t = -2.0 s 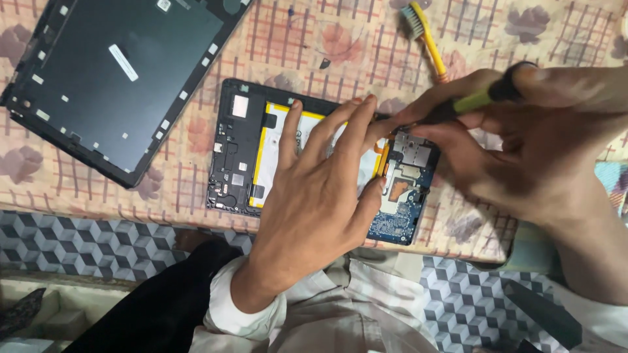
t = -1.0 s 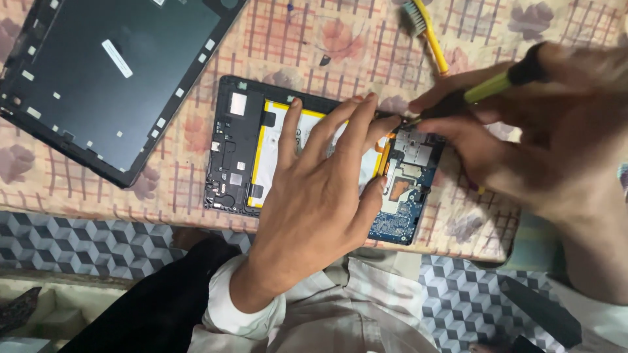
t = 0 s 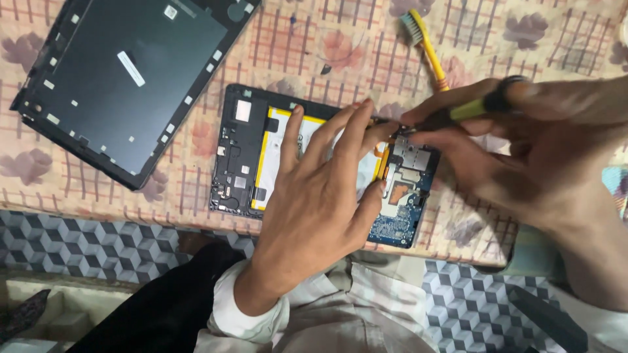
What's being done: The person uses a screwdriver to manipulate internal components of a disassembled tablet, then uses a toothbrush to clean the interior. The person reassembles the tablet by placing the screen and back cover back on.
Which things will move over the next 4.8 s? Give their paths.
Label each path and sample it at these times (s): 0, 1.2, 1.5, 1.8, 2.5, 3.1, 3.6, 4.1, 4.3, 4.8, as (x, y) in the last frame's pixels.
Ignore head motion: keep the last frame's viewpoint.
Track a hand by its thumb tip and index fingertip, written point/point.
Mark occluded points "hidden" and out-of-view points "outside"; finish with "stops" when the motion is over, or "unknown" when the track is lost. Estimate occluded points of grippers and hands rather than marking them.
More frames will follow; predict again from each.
green and black screwdriver: (463, 111) (451, 112) (462, 102) (460, 112) (551, 10) stops
yellow and purple toothbrush: (442, 84) (442, 84) (442, 84) (442, 84) (442, 84) (496, 38) (524, 130) (505, 137) (487, 126) (468, 110)
opened tablet with exposed battery: (324, 166) (322, 167) (325, 168) (322, 172) (325, 175) (339, 183) (324, 162) (339, 148) (337, 143) (345, 149)
left hand: (382, 183)/(362, 104) (378, 183)/(360, 105) (379, 184)/(363, 106) (394, 206)/(360, 108) (409, 225)/(375, 106) (424, 232)/(375, 128) (411, 215)/(363, 114) (453, 197)/(454, 129) (450, 208)/(448, 129) (429, 184)/(394, 89)
right hand: (423, 147)/(427, 118) (425, 148)/(459, 98) (428, 139)/(512, 53) (436, 142)/(623, 57) (557, 54)/(579, 12) (500, 113)/(529, 90) (516, 197)/(536, 160) (493, 170)/(517, 147) (499, 172)/(516, 148) (486, 172)/(500, 136)

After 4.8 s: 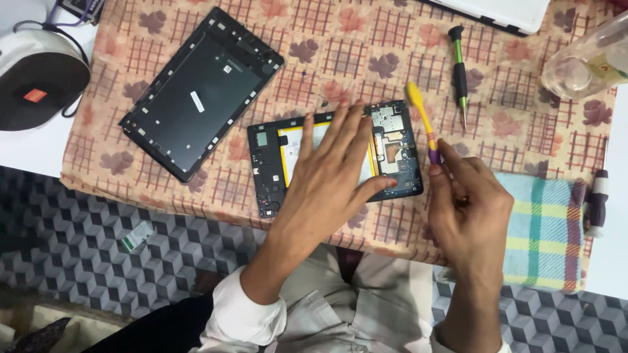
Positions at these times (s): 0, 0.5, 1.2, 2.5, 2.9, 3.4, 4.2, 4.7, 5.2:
yellow and purple toothbrush: (433, 149) (407, 160) (404, 148) (443, 192) (427, 202) (408, 163) (414, 178) (407, 176) (422, 235)
opened tablet with exposed battery: (335, 159) (330, 162) (328, 164) (337, 152) (329, 157) (335, 164) (341, 178) (337, 175) (339, 166)
left hand: (394, 183)/(364, 120) (391, 203)/(353, 120) (384, 212)/(349, 115) (389, 195)/(386, 97) (387, 199)/(382, 105) (383, 209)/(379, 108) (390, 220)/(378, 113) (387, 219)/(378, 112) (371, 209)/(383, 104)
right hand: (432, 172)/(438, 148) (413, 179)/(414, 155) (413, 170)/(410, 156) (434, 207)/(441, 177) (413, 207)/(418, 181) (413, 214)/(413, 195) (415, 228)/(418, 222) (392, 243)/(410, 215) (414, 255)/(413, 232)

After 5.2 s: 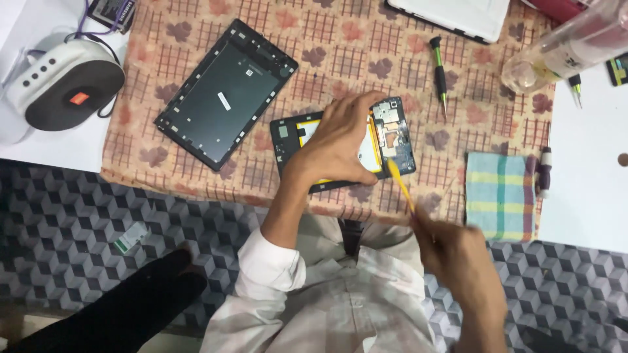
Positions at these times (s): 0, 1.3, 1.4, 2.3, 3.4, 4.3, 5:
yellow and purple toothbrush: (411, 207) (421, 169) (432, 184) (422, 145) (412, 169) (386, 154) (397, 93)
opened tablet with exposed battery: (342, 145) (347, 136) (348, 138) (346, 143) (338, 132) (339, 135) (336, 131)
left hand: (370, 180)/(378, 92) (376, 179)/(383, 90) (386, 178)/(385, 87) (394, 180)/(387, 94) (359, 173)/(305, 123) (352, 211)/(325, 134) (355, 208)/(324, 133)
right hand: (408, 212)/(406, 194) (426, 200)/(427, 184) (426, 195)/(431, 178) (424, 166)/(425, 149) (415, 190)/(417, 168) (389, 177)/(389, 144) (427, 108)/(401, 94)

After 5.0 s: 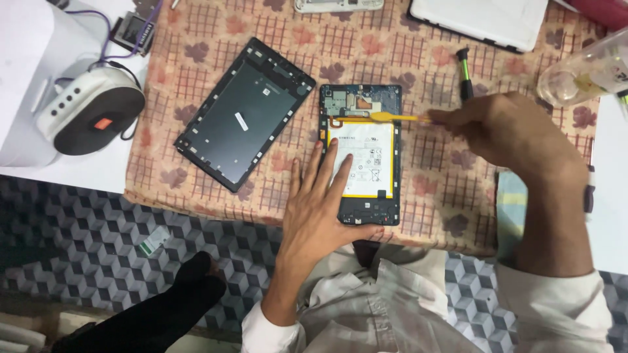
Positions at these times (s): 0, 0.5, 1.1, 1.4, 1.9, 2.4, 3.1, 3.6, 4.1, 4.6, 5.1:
yellow and purple toothbrush: (424, 119) (397, 125) (418, 171) (408, 195) (384, 173) (398, 185) (415, 200) (412, 182) (410, 168) (418, 157) (428, 172)
left hand: (375, 234)/(347, 157) (373, 236)/(346, 160) (372, 235)/(343, 159) (373, 235)/(338, 151) (375, 246)/(311, 143) (357, 228)/(332, 123) (360, 171)/(339, 132) (375, 168)/(346, 125) (375, 166)/(345, 123) (374, 168)/(348, 126) (375, 175)/(342, 121)
right hand: (454, 135)/(428, 119) (417, 129)/(401, 123) (429, 186)/(422, 180) (415, 212)/(410, 193) (389, 199)/(386, 199) (401, 220)/(400, 224) (421, 223)/(422, 201) (414, 208)/(415, 186) (416, 208)/(419, 179) (417, 184)/(419, 167) (429, 188)/(430, 169)

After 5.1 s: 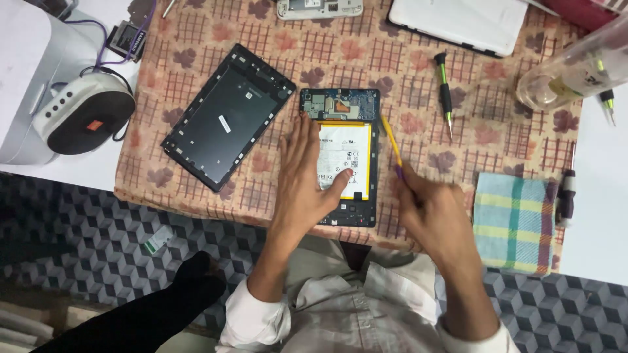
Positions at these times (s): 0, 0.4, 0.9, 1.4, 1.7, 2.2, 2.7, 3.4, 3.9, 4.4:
yellow and purple toothbrush: (399, 167) (394, 228) (476, 187) (476, 183) (475, 185) (468, 181) (490, 189) (337, 179) (379, 182) (358, 224)
opened tablet with exposed battery: (338, 157) (341, 153) (344, 155) (355, 160) (348, 166) (348, 166) (348, 166) hidden hidden hidden
black tablet back cover: (229, 117) (229, 117) (229, 117) (229, 117) (223, 124) (217, 104) (249, 96) (347, 161) (348, 165) (351, 165)
left hand: (348, 171)/(311, 120) (350, 172)/(318, 124) (380, 211)/(299, 165) (320, 221)/(323, 125) (233, 176)/(193, 134) (205, 162)/(205, 153) (177, 150)/(185, 159) (309, 227)/(241, 137) (308, 223)/(252, 133) (310, 224)/(259, 135)
right hand: (401, 183)/(402, 163) (403, 257)/(401, 230) (473, 207)/(468, 194) (457, 198)/(467, 195) (455, 199)/(470, 192) (449, 198)/(460, 198) (474, 200)/(478, 203) (346, 203)/(340, 182) (383, 208)/(381, 204) (370, 257)/(365, 254)

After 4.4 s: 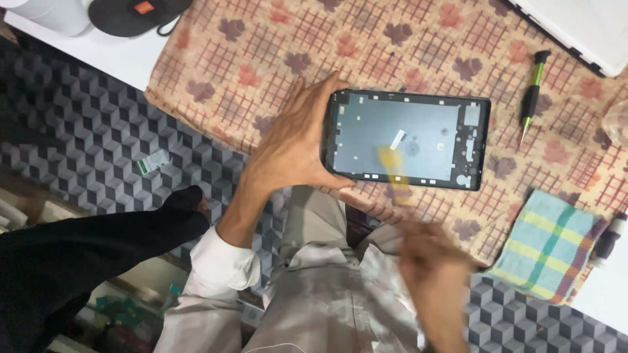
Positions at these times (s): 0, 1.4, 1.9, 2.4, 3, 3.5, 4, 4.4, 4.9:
yellow and purple toothbrush: (402, 200) (356, 168) (358, 176) (442, 197) (498, 216) (503, 174) (386, 151) (353, 151) (341, 166)
left hand: (349, 186)/(332, 73) (349, 194)/(334, 79) (349, 200)/(333, 79) (346, 198)/(330, 83) (346, 193)/(341, 79) (346, 193)/(338, 81) (343, 197)/(334, 86) (337, 202)/(325, 86) (341, 202)/(318, 79)
right hand: (405, 236)/(402, 233) (362, 199)/(354, 169) (369, 207)/(364, 179) (482, 235)/(460, 213) (523, 242)/(512, 219) (501, 201)/(501, 182) (393, 191)/(395, 166) (351, 188)/(356, 161) (346, 204)/(348, 167)

